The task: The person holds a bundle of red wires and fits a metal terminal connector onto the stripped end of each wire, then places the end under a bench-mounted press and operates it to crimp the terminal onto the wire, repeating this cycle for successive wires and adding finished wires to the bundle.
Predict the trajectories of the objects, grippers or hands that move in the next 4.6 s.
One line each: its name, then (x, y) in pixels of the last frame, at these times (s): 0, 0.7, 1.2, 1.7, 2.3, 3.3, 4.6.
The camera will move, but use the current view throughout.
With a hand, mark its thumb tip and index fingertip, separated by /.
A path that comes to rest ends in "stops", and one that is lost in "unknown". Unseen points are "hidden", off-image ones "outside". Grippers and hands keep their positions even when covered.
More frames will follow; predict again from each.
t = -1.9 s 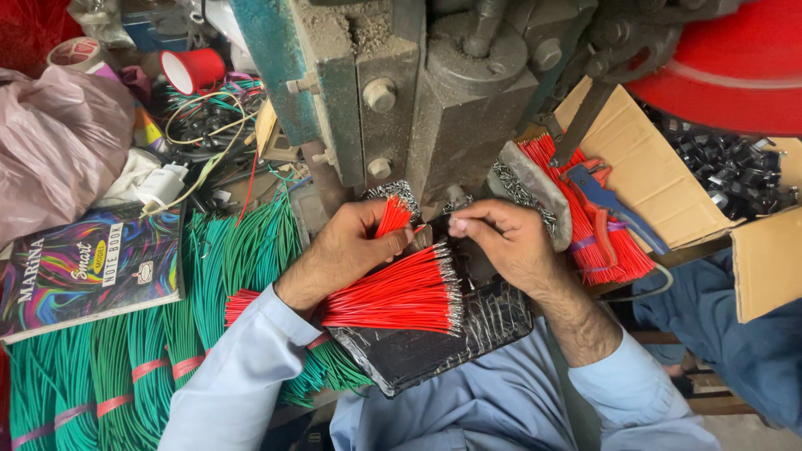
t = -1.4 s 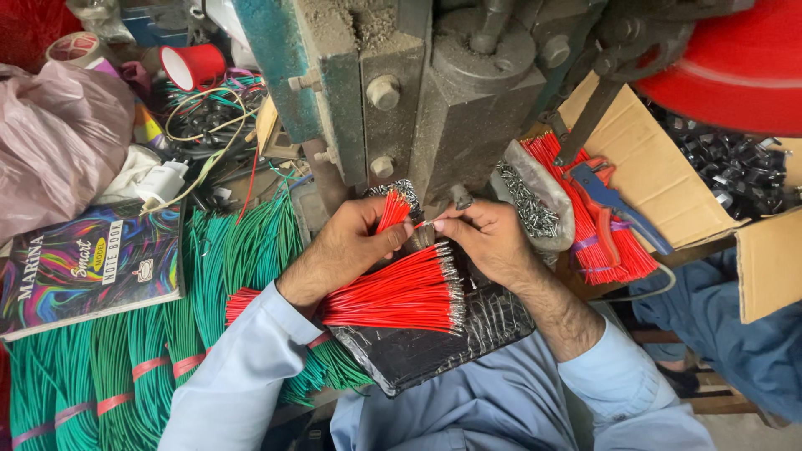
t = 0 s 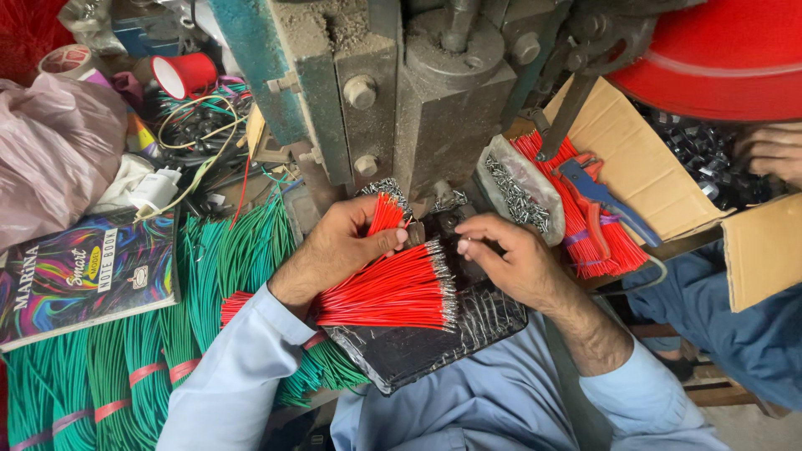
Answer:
bundle of red wires: (372, 288) (373, 289) (373, 289) (373, 289) (372, 288) (376, 305) (371, 298)
left hand: (403, 237)/(400, 236) (404, 232)/(402, 233) (403, 230)/(401, 232) (404, 229)/(402, 230) (405, 234)/(405, 232) (417, 277)/(415, 262) (405, 228)/(404, 232)
right hand: (466, 248)/(464, 233) (436, 222)/(432, 217) (434, 222)/(431, 217) (432, 222)/(430, 219) (442, 233)/(435, 226) (519, 205)/(513, 200) (445, 221)/(438, 211)

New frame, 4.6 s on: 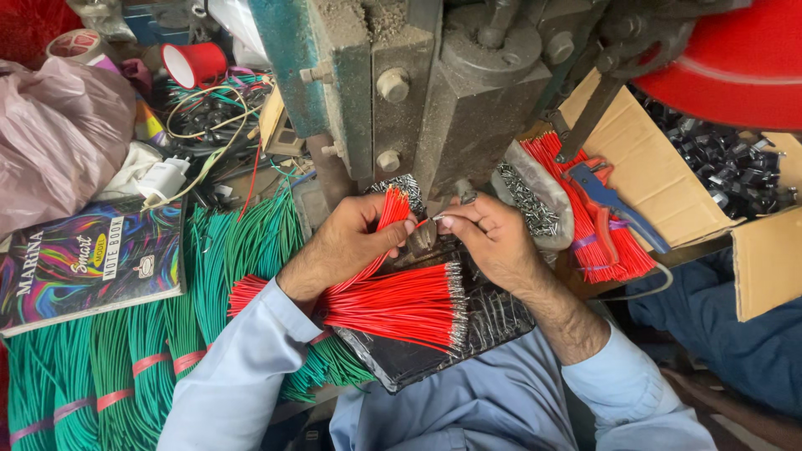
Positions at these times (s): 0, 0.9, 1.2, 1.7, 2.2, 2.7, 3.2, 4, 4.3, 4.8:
right hand: (451, 221)/(445, 211) (441, 231)/(435, 220) (493, 247)/(485, 240) (483, 256)/(490, 252) (449, 219)/(442, 214) (439, 223)/(434, 217) (450, 218)/(448, 204) (487, 221)/(481, 215) (450, 217)/(443, 212) (438, 222)/(435, 218)

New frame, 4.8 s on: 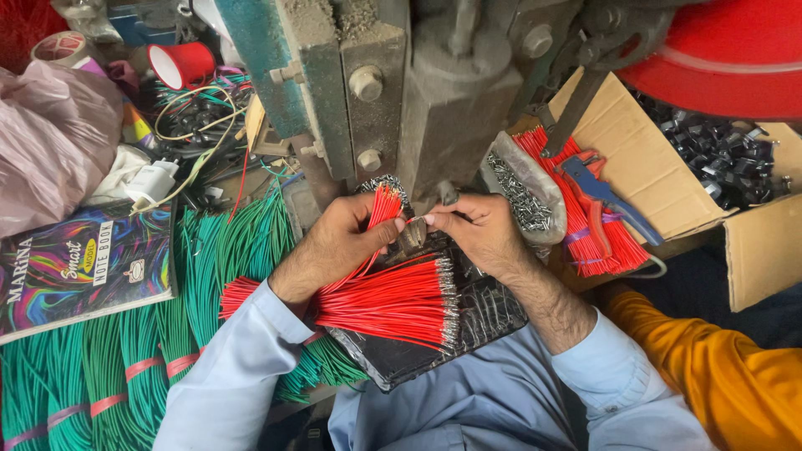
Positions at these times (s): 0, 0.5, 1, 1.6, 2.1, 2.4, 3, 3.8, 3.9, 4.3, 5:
right hand: (432, 219)/(429, 214) (492, 245)/(491, 236) (471, 213)/(461, 208) (438, 212)/(433, 210) (428, 220)/(427, 216) (430, 220)/(427, 214) (480, 260)/(477, 242) (435, 219)/(431, 215) (433, 220)/(431, 217) (432, 220)/(429, 214) (488, 265)/(487, 255)

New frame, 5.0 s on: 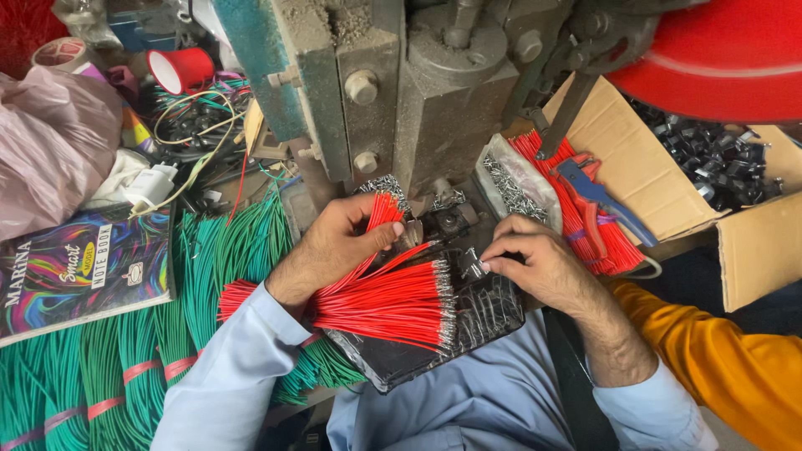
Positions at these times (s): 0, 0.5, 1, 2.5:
right hand: (485, 267)/(484, 257) (480, 253)/(481, 246) (433, 222)/(431, 219) (468, 224)/(463, 221)

